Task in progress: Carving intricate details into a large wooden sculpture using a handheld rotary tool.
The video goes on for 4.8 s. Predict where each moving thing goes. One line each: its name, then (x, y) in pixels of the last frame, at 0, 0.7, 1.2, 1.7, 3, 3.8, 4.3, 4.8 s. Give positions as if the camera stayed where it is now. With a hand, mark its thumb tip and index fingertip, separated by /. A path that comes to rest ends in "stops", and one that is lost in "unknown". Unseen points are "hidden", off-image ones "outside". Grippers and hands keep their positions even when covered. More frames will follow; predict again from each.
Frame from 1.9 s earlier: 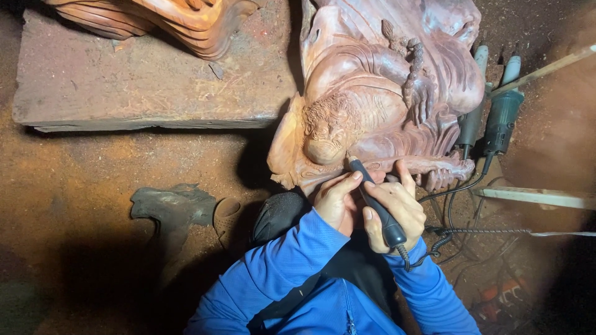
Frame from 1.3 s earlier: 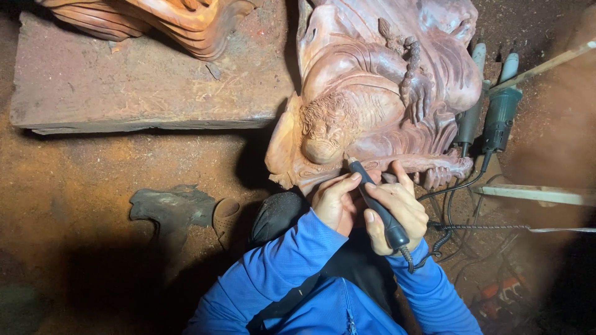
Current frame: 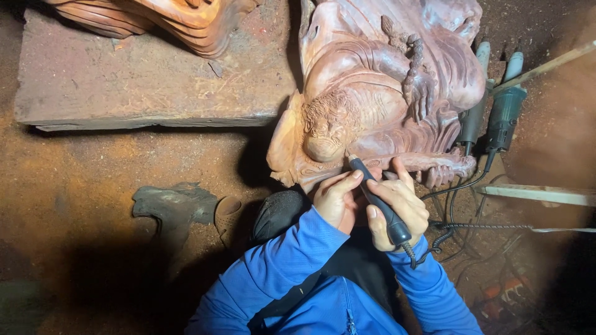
black handheld rotary tool: (381, 203) (386, 207) (381, 206) (381, 206) (389, 218) (382, 198) stops
left hand: (369, 170)/(370, 163) (372, 173)/(371, 167) (363, 172)/(367, 169) (362, 172)/(367, 168) (368, 180)/(373, 176) (363, 168)/(369, 167) stops
right hand: (370, 206)/(368, 183) (372, 209)/(371, 185) (365, 202)/(366, 183) (365, 201)/(365, 182) (365, 206)/(372, 189) (358, 184)/(358, 167) stops

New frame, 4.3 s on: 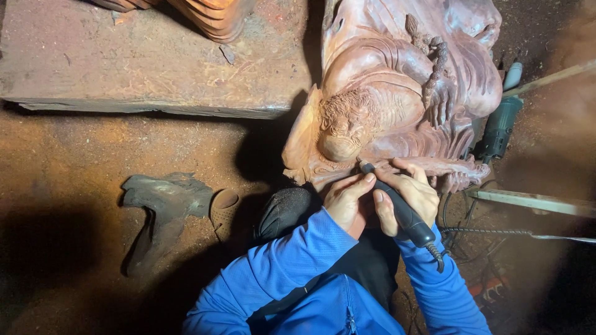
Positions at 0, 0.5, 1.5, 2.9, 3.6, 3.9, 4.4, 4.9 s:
black handheld rotary tool: (399, 207) (401, 208) (401, 207) (482, 191) (513, 167) (450, 236) (411, 214) (411, 209)
pinkish wooden sculpture of a bearded man: (400, 92) (400, 92) (400, 92) (406, 98) (419, 93) (416, 88) stops
left hand: (375, 173)/(381, 173) (376, 175)/(380, 174) (372, 177)/(377, 175) (305, 167)/(297, 151) (330, 175)/(319, 180) (393, 200)/(406, 194) (397, 168)/(406, 173) (382, 173)/(386, 177)
right hand: (376, 189)/(376, 173) (377, 192)/(376, 174) (377, 192)/(375, 174) (480, 187)/(493, 164) (504, 148)/(523, 134) (436, 207)/(448, 189) (393, 189)/(398, 173) (391, 183)/(394, 167)

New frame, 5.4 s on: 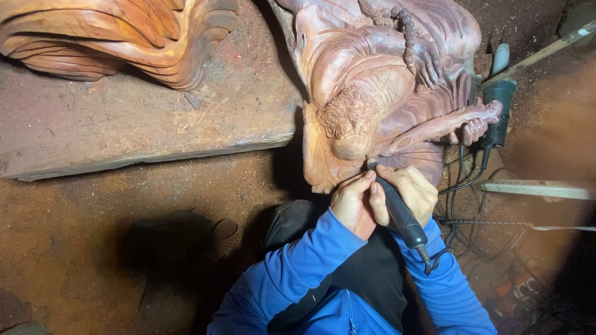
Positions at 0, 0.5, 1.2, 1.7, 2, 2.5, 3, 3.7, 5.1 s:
black handheld rotary tool: (398, 207) (400, 206) (402, 205) (403, 204) (418, 219) (403, 207) (402, 223) (407, 227) (402, 223)
left hand: (372, 172)/(377, 174) (372, 172)/(377, 174) (373, 173)/(379, 173) (373, 174)/(378, 173) (376, 185)/(386, 184) (367, 179)/(376, 183) (367, 193)/(376, 193) (372, 193)/(380, 198) (368, 189)/(377, 195)
right hand: (372, 182)/(375, 166) (374, 183)/(376, 168) (374, 183)/(376, 168) (375, 182)/(375, 167) (378, 195)/(380, 181) (368, 184)/(369, 174) (366, 204)/(364, 187) (371, 205)/(370, 187) (366, 197)/(363, 182)

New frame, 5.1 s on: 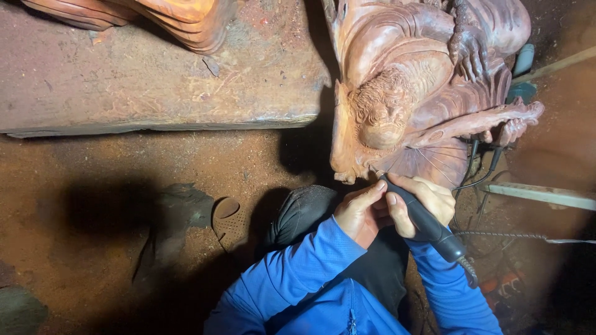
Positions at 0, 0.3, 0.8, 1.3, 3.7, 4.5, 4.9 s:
black handheld rotary tool: (424, 219) (417, 215) (419, 213) (409, 203) (451, 205) (445, 194) (441, 212)
left hand: (381, 181)/(390, 187) (375, 178)/(384, 186) (379, 178)/(388, 186) (366, 170)/(373, 172) unknown
right hand: (387, 189)/(385, 173) (381, 187)/(381, 169) (386, 186)/(384, 171) (369, 175)/(374, 159) (448, 195)/(457, 173) (439, 181)/(454, 165) (428, 196)/(445, 174)

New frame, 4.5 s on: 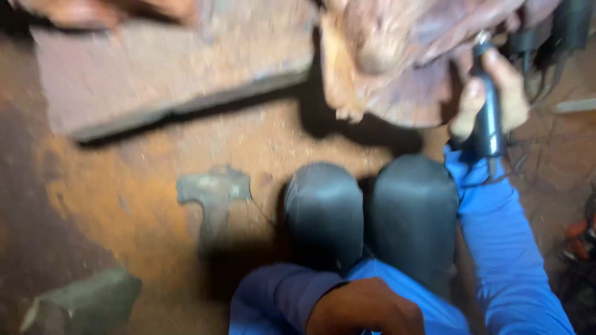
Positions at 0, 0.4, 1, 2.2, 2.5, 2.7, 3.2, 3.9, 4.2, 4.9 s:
black handheld rotary tool: (487, 100) (480, 120) (501, 108) (457, 104) (460, 103) (460, 103) (463, 97) (457, 106) (457, 106) (448, 108)
left hand: (385, 287)/(398, 268) (325, 90)/(321, 93) (377, 114)/(373, 128) (413, 91)/(433, 86) (414, 90)/(434, 87) (416, 89)/(433, 86) (416, 86)/(432, 86) (418, 87)/(433, 88) (418, 87)/(432, 89) (420, 81)/(430, 82)
right hand: (478, 86)/(495, 61) (461, 104)/(481, 72) (470, 90)/(481, 57) (421, 92)/(414, 74) (424, 91)/(418, 75) (425, 88)/(418, 73) (424, 84)/(419, 67) (424, 92)/(421, 70) (425, 91)/(424, 71) (419, 90)/(422, 70)

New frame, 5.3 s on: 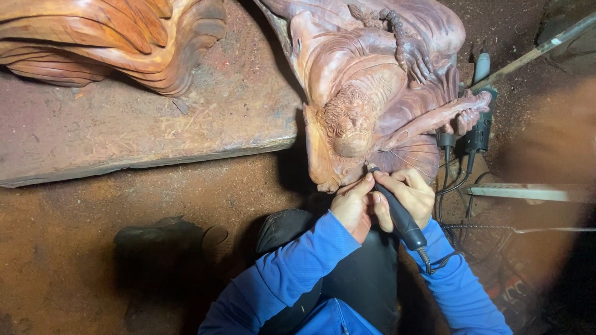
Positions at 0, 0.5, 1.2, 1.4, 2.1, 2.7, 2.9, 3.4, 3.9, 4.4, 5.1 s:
black handheld rotary tool: (398, 209) (399, 208) (396, 208) (396, 209) (395, 211) (403, 217) (390, 207) (384, 235) (364, 220) (359, 207) (360, 205)
left hand: (371, 175)/(379, 177) (373, 173)/(381, 176) (371, 171)/(380, 173) (371, 172)/(380, 172) (367, 177)/(379, 174) (362, 186)/(374, 187) (354, 179)/(367, 180) (358, 198)/(376, 196) (339, 188)/(363, 186) (339, 180)/(362, 177) (344, 177)/(364, 175)
right hand: (374, 191)/(375, 174) (375, 189)/(377, 171) (373, 188)/(375, 170) (373, 190)/(374, 172) (370, 195)/(368, 176) (365, 194)/(361, 177) (354, 184)/(352, 169) (369, 262)/(380, 216) (349, 227)/(347, 204) (343, 208)/(342, 190) (346, 206)/(344, 189)

